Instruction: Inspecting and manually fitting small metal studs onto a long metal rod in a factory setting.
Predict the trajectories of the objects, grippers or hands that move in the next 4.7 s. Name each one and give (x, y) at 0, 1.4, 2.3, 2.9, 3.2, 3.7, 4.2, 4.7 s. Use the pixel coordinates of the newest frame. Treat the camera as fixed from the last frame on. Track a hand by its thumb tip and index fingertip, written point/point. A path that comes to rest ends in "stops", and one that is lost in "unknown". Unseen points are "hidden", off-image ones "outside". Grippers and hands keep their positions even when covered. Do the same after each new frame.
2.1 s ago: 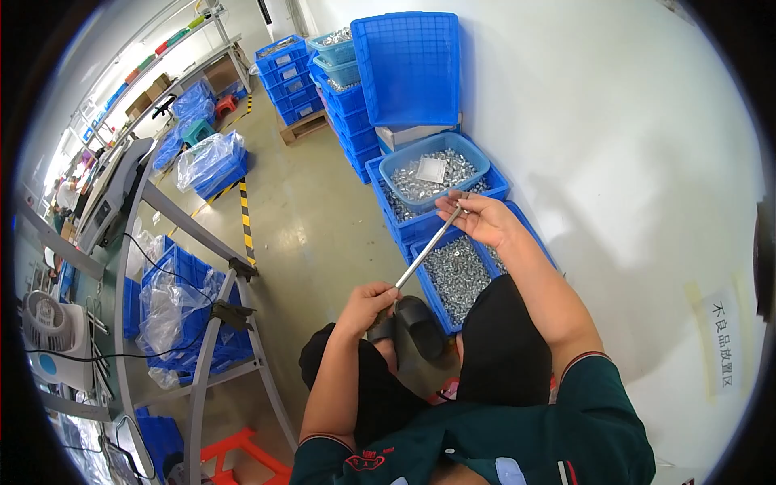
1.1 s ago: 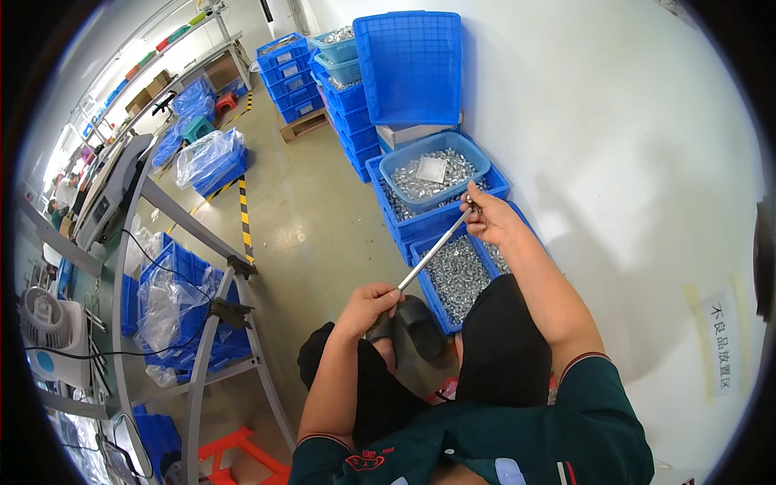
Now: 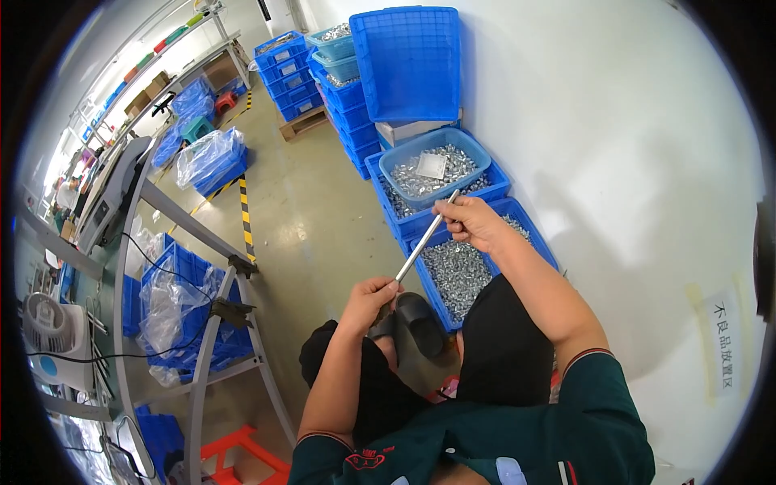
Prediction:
long metal rod: (423, 241) (418, 242) (427, 246) (445, 233) (476, 231) (482, 278) (445, 253) (432, 252)
left hand: (396, 283)/(403, 289) (391, 283)/(397, 291) (395, 288)/(401, 295) (428, 265)/(433, 274) (461, 262)/(461, 271) (462, 301)/(461, 308) (425, 287)/(427, 296) (412, 291)/(415, 298)
right hand: (440, 204)/(437, 215) (450, 208)/(443, 206) (463, 186)/(455, 203) (455, 241)/(448, 231) (466, 262)/(458, 257) (504, 259)/(498, 252) (486, 256)/(484, 250) (464, 273)/(463, 263)

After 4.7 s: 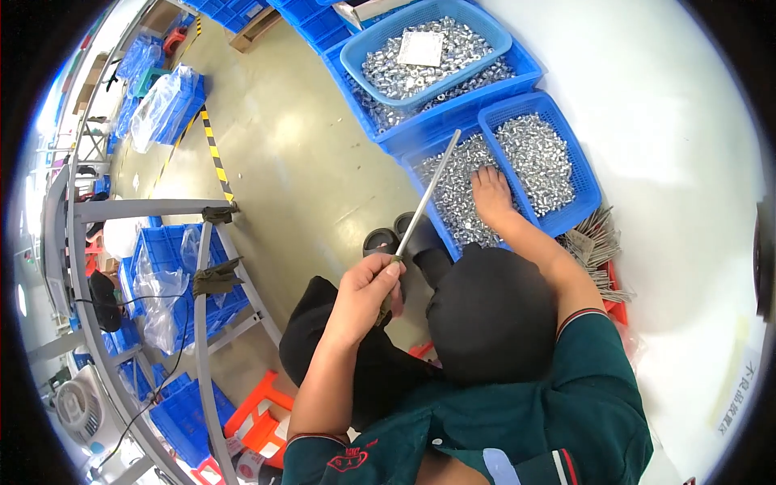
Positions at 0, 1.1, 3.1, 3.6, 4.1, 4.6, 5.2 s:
long metal rod: (426, 199) (439, 197) (416, 199) (429, 200) (427, 179) (423, 191) (421, 211)
handful of small metal studs: hidden (474, 193) (525, 143) (526, 144) (515, 186) (529, 146) (512, 154)
left hand: (396, 266)/(404, 273) (403, 266)/(408, 272) (373, 275)/(385, 273) (383, 269)/(393, 267) (383, 258)/(397, 260) (378, 264)/(389, 264) (373, 275)/(384, 273)
right hand: (478, 188)/(477, 174) (471, 173)/(464, 184) (504, 114)/(487, 113) (505, 110)/(487, 113) (483, 151)/(476, 158) (511, 112)/(492, 119) (489, 115)/(483, 130)

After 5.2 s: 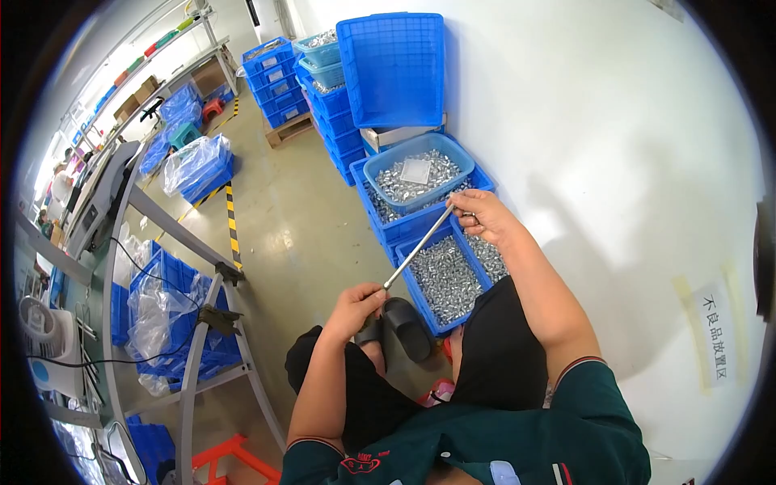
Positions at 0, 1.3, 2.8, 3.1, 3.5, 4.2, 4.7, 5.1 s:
long metal rod: (417, 249) (419, 240) (410, 231) (409, 233) (421, 240) (418, 230) (409, 226) (409, 232)
handful of small metal studs: (467, 216) (477, 208) (469, 220) (467, 216) (469, 211) (443, 243) (456, 226) (462, 217)
left hand: (383, 292)/(388, 296) (385, 287)/(391, 291) (381, 280)/(387, 284) (380, 282)/(386, 287) (388, 287)/(392, 292) (390, 277)/(397, 282) (384, 274)/(391, 280) (383, 278)/(389, 283)
right hand: (454, 195)/(451, 204) (467, 182)/(460, 191) (454, 201)/(446, 208) (455, 193)/(450, 204) (462, 179)/(448, 191) (419, 230)/(414, 238) (446, 208)/(438, 219) (450, 200)/(444, 205)

